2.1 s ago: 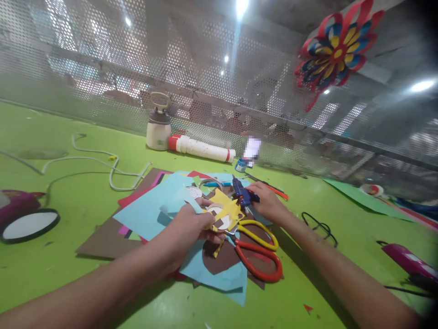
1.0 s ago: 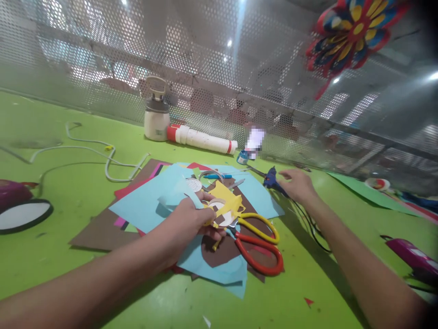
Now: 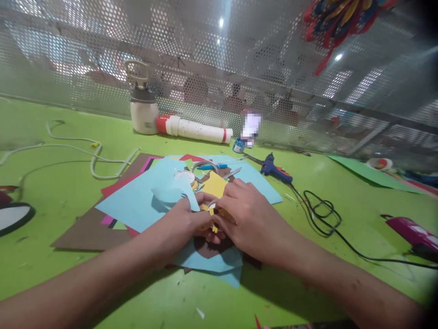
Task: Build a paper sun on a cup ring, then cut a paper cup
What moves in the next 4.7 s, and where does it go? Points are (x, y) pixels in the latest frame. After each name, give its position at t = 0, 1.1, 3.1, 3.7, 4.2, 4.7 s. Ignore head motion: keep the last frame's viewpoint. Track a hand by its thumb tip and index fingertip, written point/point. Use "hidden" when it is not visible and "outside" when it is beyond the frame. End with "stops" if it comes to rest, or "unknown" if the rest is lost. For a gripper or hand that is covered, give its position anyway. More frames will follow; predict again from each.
paper sun with yellow rays on a cup ring: (214, 218) (213, 216) (219, 225) (217, 227) (217, 223) (218, 223)
right hand: (215, 212)/(219, 215) (218, 219)/(218, 224) (229, 211)/(228, 219) (227, 211)/(229, 218) (237, 193)/(239, 200) (226, 210)/(230, 214)

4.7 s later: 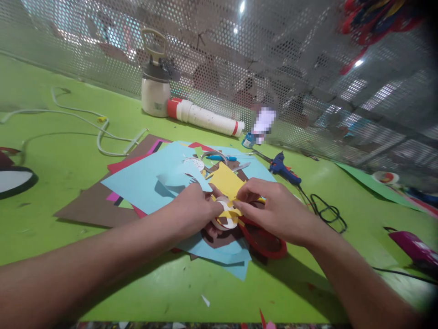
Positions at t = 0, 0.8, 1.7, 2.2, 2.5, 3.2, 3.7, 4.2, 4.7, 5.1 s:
left hand: (226, 209)/(225, 207) (230, 212)/(228, 208) (223, 213)/(227, 213) (224, 213)/(225, 217) (224, 213)/(226, 218) (229, 215)/(229, 211) (228, 215)/(228, 210) (228, 213)/(229, 208) (232, 214)/(232, 210) (224, 211)/(229, 206)
right hand: (237, 202)/(241, 206) (236, 204)/(238, 210) (236, 203)/(239, 212) (236, 203)/(237, 210) (236, 203)/(238, 211) (234, 206)/(236, 209) (237, 205)/(237, 209) (233, 207)/(238, 211) (234, 204)/(236, 211) (250, 184)/(251, 192)

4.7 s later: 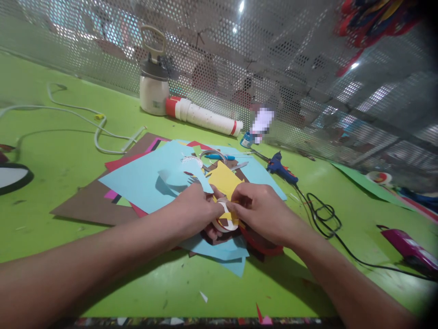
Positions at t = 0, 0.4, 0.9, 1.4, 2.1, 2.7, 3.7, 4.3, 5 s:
paper sun with yellow rays on a cup ring: (227, 217) (226, 210) (224, 200) (232, 211) (229, 213) stops
left hand: (230, 212)/(230, 208) (222, 209)/(227, 204) (225, 199)/(227, 196) (229, 207)/(232, 199) (226, 210)/(231, 205) (227, 213)/(233, 205) (226, 212)/(230, 206) (225, 211)/(231, 207) (234, 208)/(236, 205)
right hand: (232, 202)/(234, 209) (248, 182)/(248, 190) (247, 200)/(232, 192) (240, 198)/(241, 206) (239, 199)/(241, 206) (239, 200)/(241, 208) (241, 201)/(241, 211) (240, 201)/(240, 205) (237, 199)/(242, 211)

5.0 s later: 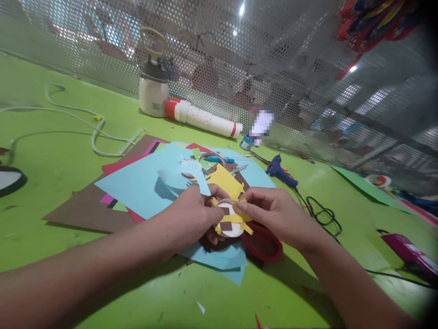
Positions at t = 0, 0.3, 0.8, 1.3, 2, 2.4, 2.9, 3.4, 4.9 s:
paper sun with yellow rays on a cup ring: (230, 220) (233, 219) (236, 220) (237, 222) (228, 215) (223, 233) (227, 219) (231, 200) (222, 199)
left hand: (233, 213)/(235, 210) (236, 212)/(235, 205) (244, 208)/(242, 204) (248, 211)/(243, 207) (233, 206)/(227, 192) (243, 222)/(235, 214) (231, 179)/(238, 189) (238, 205)/(239, 192) (235, 195)/(224, 190)
right hand: (236, 204)/(241, 216) (245, 195)/(249, 208) (241, 200)/(241, 206) (249, 201)/(246, 207) (268, 176)/(265, 191) (229, 220)/(235, 221) (237, 209)/(239, 205) (244, 192)/(242, 188) (244, 184)/(238, 192)

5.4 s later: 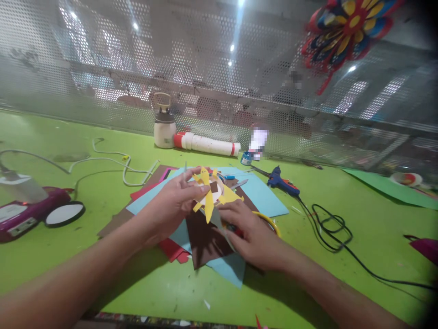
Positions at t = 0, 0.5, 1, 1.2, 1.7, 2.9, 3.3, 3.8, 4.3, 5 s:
paper sun with yellow rays on a cup ring: (211, 192) (194, 182) (190, 176) (190, 178) (205, 199) (215, 207) (213, 205) (219, 202) (219, 204) (218, 206)
white dotted paper cup bottom: hidden hidden hidden hidden (236, 183) (222, 204) (224, 202) (238, 193) (228, 199) (227, 202)
left hand: (212, 187)/(210, 173) (196, 178)/(190, 170) (191, 175)/(186, 168) (192, 176)/(188, 171) (211, 192)/(207, 186) (214, 204)/(221, 191) (212, 194)/(217, 188) (215, 193)/(223, 185) (216, 194)/(224, 185) (218, 191)/(231, 180)
right hand: (222, 230)/(209, 223) (204, 250)/(190, 246) (186, 188)/(185, 180) (190, 180)/(189, 172) (233, 188)/(237, 166) (221, 215)/(221, 189) (222, 214)/(223, 189) (235, 207)/(239, 179) (231, 211)/(228, 184) (228, 213)/(225, 187)

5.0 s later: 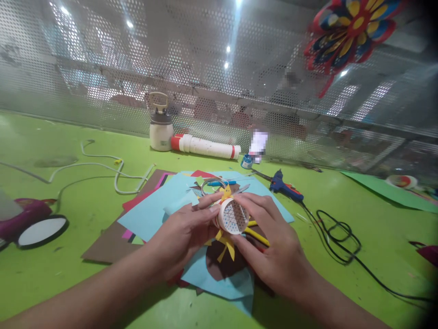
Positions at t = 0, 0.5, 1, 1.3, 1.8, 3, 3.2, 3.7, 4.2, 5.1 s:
white dotted paper cup bottom: (234, 217) (234, 219) (234, 220) (229, 224) (227, 216) (224, 220) (220, 224) (219, 223) (219, 220) (228, 219)
left hand: (224, 205)/(237, 190) (225, 207)/(240, 196) (229, 207)/(243, 207) (236, 217)/(241, 212) (231, 212)/(241, 201) (229, 209)/(240, 211) (234, 213)/(234, 210) (232, 215)/(232, 208) (237, 216)/(229, 202) (221, 214)/(230, 210)
right hand: (235, 229)/(232, 200) (234, 230)/(233, 204) (232, 233)/(231, 206) (232, 236)/(227, 208) (247, 212)/(240, 209) (232, 223)/(231, 205) (228, 228)/(228, 207) (232, 228)/(226, 207) (237, 223)/(230, 209) (235, 216)/(236, 215)

